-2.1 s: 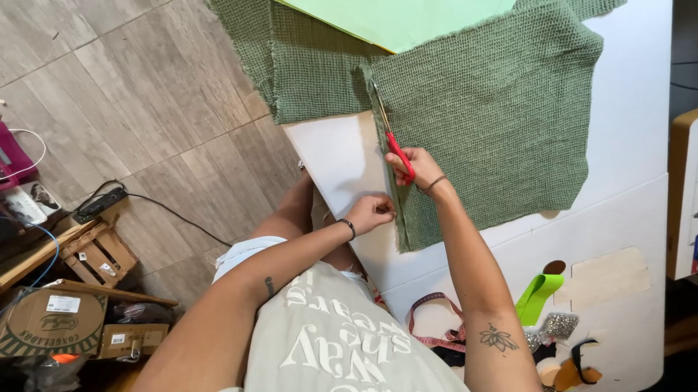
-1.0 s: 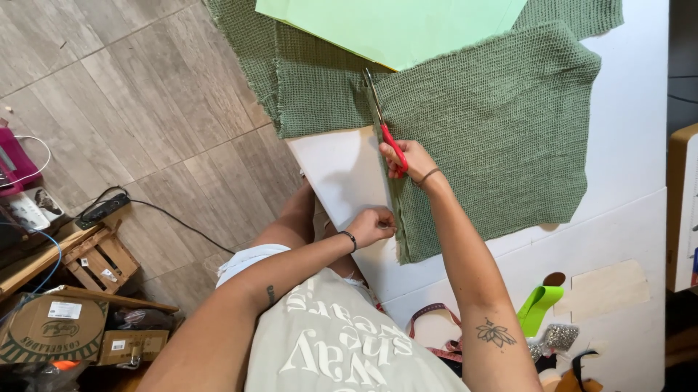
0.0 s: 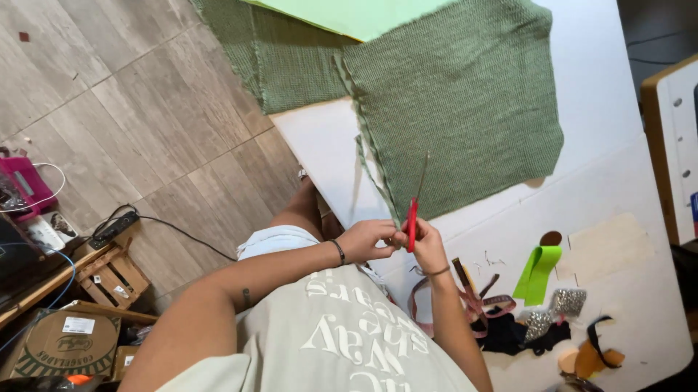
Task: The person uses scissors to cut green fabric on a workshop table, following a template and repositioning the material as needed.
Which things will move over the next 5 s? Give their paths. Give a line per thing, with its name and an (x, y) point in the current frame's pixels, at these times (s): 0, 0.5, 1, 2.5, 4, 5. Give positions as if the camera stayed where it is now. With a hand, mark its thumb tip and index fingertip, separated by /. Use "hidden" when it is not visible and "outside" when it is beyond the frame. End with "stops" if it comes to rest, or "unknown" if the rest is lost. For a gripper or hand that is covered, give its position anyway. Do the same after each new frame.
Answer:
red-handled scissors: (416, 204) (595, 298) (520, 293) (411, 250) (408, 242) (407, 238)
cut green knit fabric panel: (458, 103) (458, 103) (442, 122) (448, 142) stops
thin green fabric strip: (376, 183) (525, 261) (506, 259) stops
left hand: (394, 248)/(395, 245) (388, 217)/(391, 208) (418, 202)/(405, 187) (398, 227)/(393, 225) (399, 234)/(397, 233) (400, 234)/(398, 233)
right hand: (392, 234)/(401, 228) (550, 287)/(559, 295) (496, 292)/(504, 305) (407, 262)/(411, 273) (403, 251)/(411, 262) (400, 246)/(410, 259)

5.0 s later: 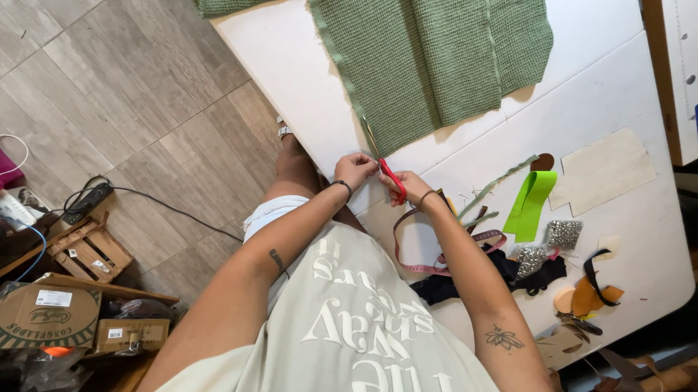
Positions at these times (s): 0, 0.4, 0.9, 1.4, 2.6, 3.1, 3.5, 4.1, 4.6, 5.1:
red-handled scissors: (384, 167) (378, 149) (377, 148) (373, 132) (370, 134) (370, 129) (366, 117) (364, 115) (356, 99) (356, 98)
cut green knit fabric panel: (431, 60) (433, 52) (432, 53) (426, 19) (431, 8) (435, 9) (437, 10) (431, 9) (429, 6) (428, 4)
left hand: (377, 165)/(375, 165) (377, 169)/(376, 168) (378, 169)/(377, 168) (378, 172)/(377, 169) (351, 102)/(349, 104) (351, 101)/(350, 104) (353, 102)/(352, 105) stops
right hand: (377, 175)/(389, 190) (371, 156)/(382, 176) (370, 159)/(380, 174) (366, 139)/(378, 159) (363, 148)/(375, 161) (363, 141)/(377, 155) (357, 130)/(373, 145) (356, 130)/(374, 144) (350, 110)/(367, 128) (347, 113)/(365, 127)

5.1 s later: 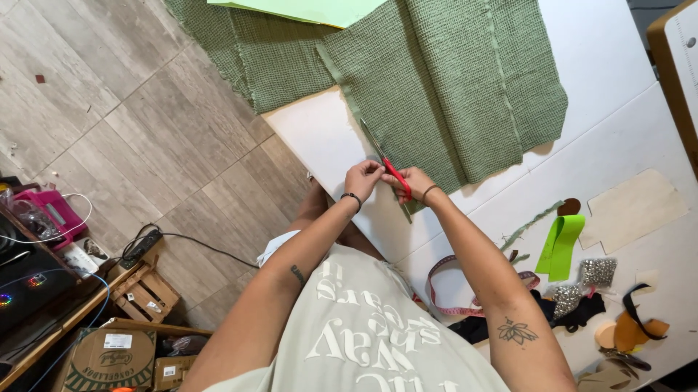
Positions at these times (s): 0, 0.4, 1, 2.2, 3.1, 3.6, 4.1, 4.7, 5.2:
red-handled scissors: (387, 163) (382, 153) (380, 148) (370, 124) (364, 112) (358, 102) (351, 93) (347, 87) (343, 82)
thin green fabric strip: (393, 189) (392, 187) (392, 185) (385, 175) (383, 171) stops
left hand: (383, 168)/(382, 168) (385, 170)/(382, 172) (387, 175)/(387, 173) (388, 181)/(386, 179) (388, 182)/(387, 180) (390, 184)/(389, 182) stops
right hand: (380, 177)/(396, 188) (375, 161)/(387, 176) (374, 159)/(388, 174) (364, 137)/(382, 150) (358, 126)/(376, 139) (350, 114)/(369, 129) (342, 104)/(361, 122) (340, 102)/(361, 116) (337, 101)/(356, 113)

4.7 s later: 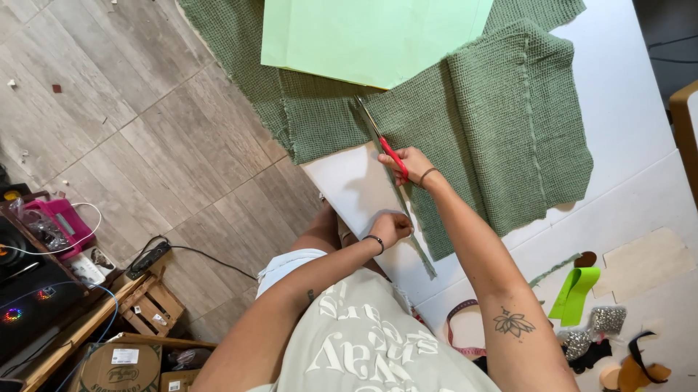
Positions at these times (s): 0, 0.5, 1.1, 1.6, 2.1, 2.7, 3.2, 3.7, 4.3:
red-handled scissors: (384, 143) (382, 138) (467, 260) (529, 339) (536, 349) stops
thin green fabric strip: (554, 269) (554, 269) (554, 269) (554, 269) (554, 269) (554, 278) (498, 292) (168, 208) (0, 12)
thin green fabric strip: (405, 212) (404, 210) (394, 200) (515, 304) (599, 336) (593, 351) (480, 331) (122, 228) outside
left hand: (413, 231)/(412, 228) (412, 231)/(412, 229) (405, 256)/(402, 253) (543, 340)/(547, 336) (586, 336)/(598, 339) (583, 352)/(585, 359) (477, 359)/(486, 358) (150, 239)/(158, 245) outside
right hand: (377, 158)/(397, 172) (374, 157)/(392, 168) (450, 275)/(466, 274) (507, 339)/(520, 351) (518, 345)/(524, 353) (550, 313)/(554, 317) (444, 345)/(449, 345) (83, 263)/(84, 261) outside

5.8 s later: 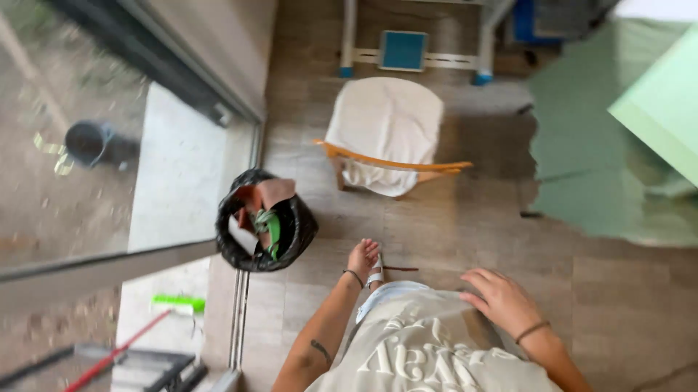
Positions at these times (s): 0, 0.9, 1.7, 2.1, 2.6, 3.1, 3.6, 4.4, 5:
left hand: (364, 237)/(371, 239) (611, 269)/(607, 269) outside outside outside outside outside outside outside
right hand: (462, 297)/(463, 279) outside outside outside outside outside outside outside outside

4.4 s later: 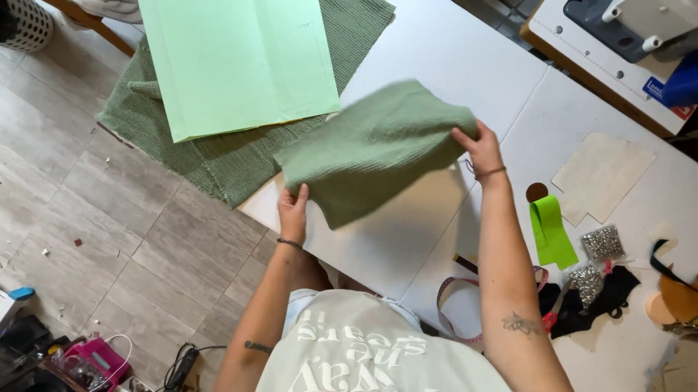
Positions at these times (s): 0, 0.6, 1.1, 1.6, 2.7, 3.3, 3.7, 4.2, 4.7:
cut green knit fabric panel: (376, 147) (424, 211) (455, 198) (418, 244) (604, 170) hidden hidden hidden hidden
light green paper template: (240, 57) (240, 57) (240, 57) (240, 57) (240, 57) (246, 37) (327, 62) (475, 128) (463, 124)
small green fabric scrap: (143, 88) (143, 88) (143, 88) (143, 88) (143, 88) (143, 88) (186, 102) (186, 105) (320, 192)
left hand: (305, 183)/(303, 178) (289, 158)/(298, 147) (423, 229)/(421, 211) (421, 231)/(429, 214) (254, 204)/(237, 182) (209, 138)/(190, 137) (211, 128)/(191, 132) (213, 126)/(216, 126) (320, 252)/(332, 241)
right hand: (447, 129)/(455, 120) (553, 277)/(564, 238) (410, 239)/(422, 225) (433, 256)/(441, 240) (409, 171)/(416, 166) (315, 96)/(332, 95) (394, 152)/(400, 147) (479, 231)/(479, 248) (429, 204)/(439, 206)

